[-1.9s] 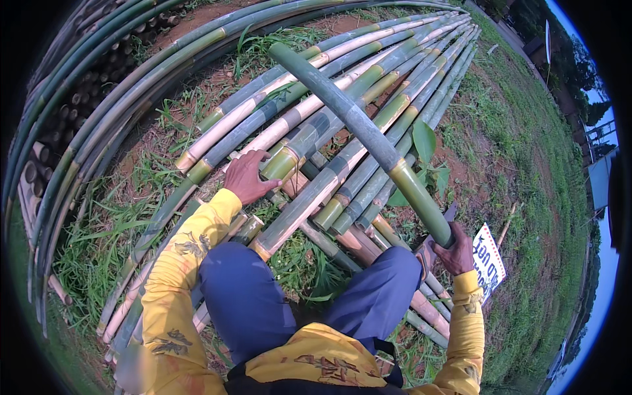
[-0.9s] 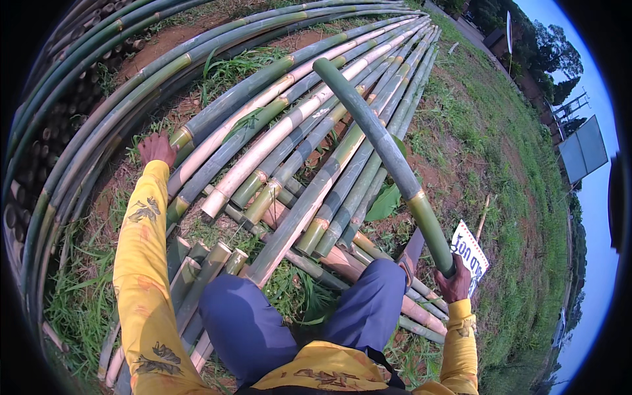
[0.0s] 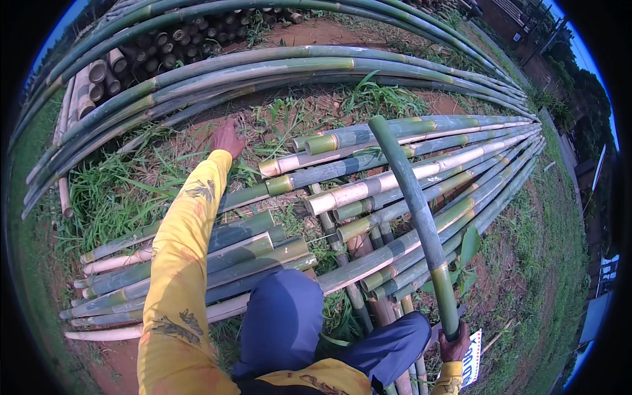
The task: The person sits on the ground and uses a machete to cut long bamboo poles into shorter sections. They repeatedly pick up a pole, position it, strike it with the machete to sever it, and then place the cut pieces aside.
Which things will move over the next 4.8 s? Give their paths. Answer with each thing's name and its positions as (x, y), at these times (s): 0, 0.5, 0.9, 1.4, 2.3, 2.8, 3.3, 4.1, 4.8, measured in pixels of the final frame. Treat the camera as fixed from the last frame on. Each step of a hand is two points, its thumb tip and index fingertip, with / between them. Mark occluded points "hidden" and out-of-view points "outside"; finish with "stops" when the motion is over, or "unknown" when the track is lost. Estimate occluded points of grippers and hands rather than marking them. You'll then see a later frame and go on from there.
short green bamboo section: (423, 219) (425, 209) (432, 212) (427, 218) (431, 214) (406, 202) (406, 201) (360, 204) (362, 202)
long gray-green bamboo pole: (291, 51) (291, 51) (291, 51) (291, 51) (268, 55) (312, 54) (352, 96) (299, 153) (268, 151)
left hand: (242, 136)/(234, 123) (222, 90)/(221, 66) (225, 94)/(231, 69) (232, 90)/(225, 78) (184, 79)/(166, 64) (165, 99)/(158, 84) (163, 183)/(158, 163) (166, 198)/(164, 180) (193, 178)/(173, 152)
right hand: (441, 333)/(458, 321) (447, 338)/(467, 326) (438, 347)/(462, 337) (440, 358)/(463, 347) (453, 354)/(478, 344) (433, 325)/(455, 310) (435, 304)/(450, 288) (409, 299)/(416, 283) (408, 295)/(417, 282)

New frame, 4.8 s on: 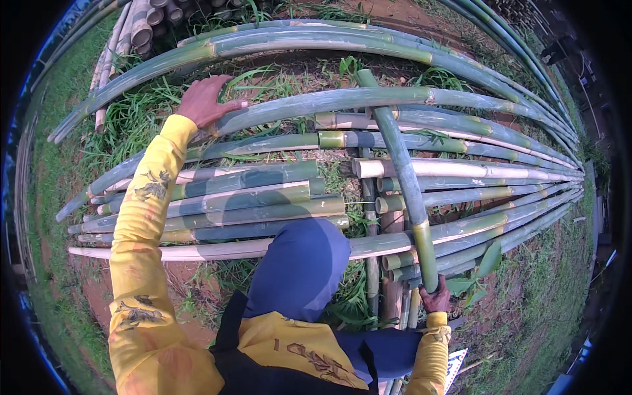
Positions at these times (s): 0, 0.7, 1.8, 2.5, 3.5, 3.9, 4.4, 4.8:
short green bamboo section: (408, 181) (436, 188) (424, 203) stops
long gray-green bamboo pole: (336, 100) (413, 121) (388, 112) (381, 121) (381, 122) (380, 123) (385, 125) (385, 124)
hand saw with wooden handle: (448, 326) (448, 326) (431, 333) (444, 345) (374, 203) (374, 215) (381, 221) (376, 206)
left hand: (249, 108)/(233, 79) (304, 147)/(300, 125) (253, 136)/(252, 110) (266, 150)/(257, 116) (305, 144)/(292, 126) (304, 144)/(292, 126) (306, 142)/(295, 122) (304, 142)/(295, 123)
right hand: (421, 287)/(433, 277) (424, 289)/(440, 281) (444, 333)/(446, 334) (427, 356)/(432, 358) (388, 265)/(395, 260) (382, 272)/(387, 264) (389, 271)/(391, 251) (383, 258)/(384, 245)

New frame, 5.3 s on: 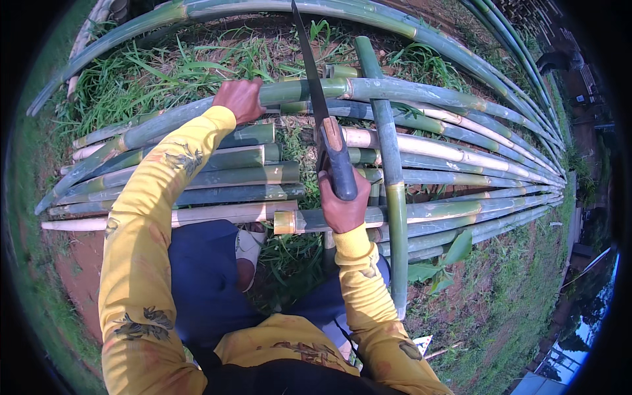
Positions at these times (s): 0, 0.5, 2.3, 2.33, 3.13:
hand saw with wooden handle: (323, 118) (321, 129) (319, 102) (312, 104) (326, 178)
right hand: (324, 195)/(327, 188) (320, 200)/(322, 192) (318, 170)/(321, 166) (313, 155)/(317, 152) (328, 242)/(332, 225)

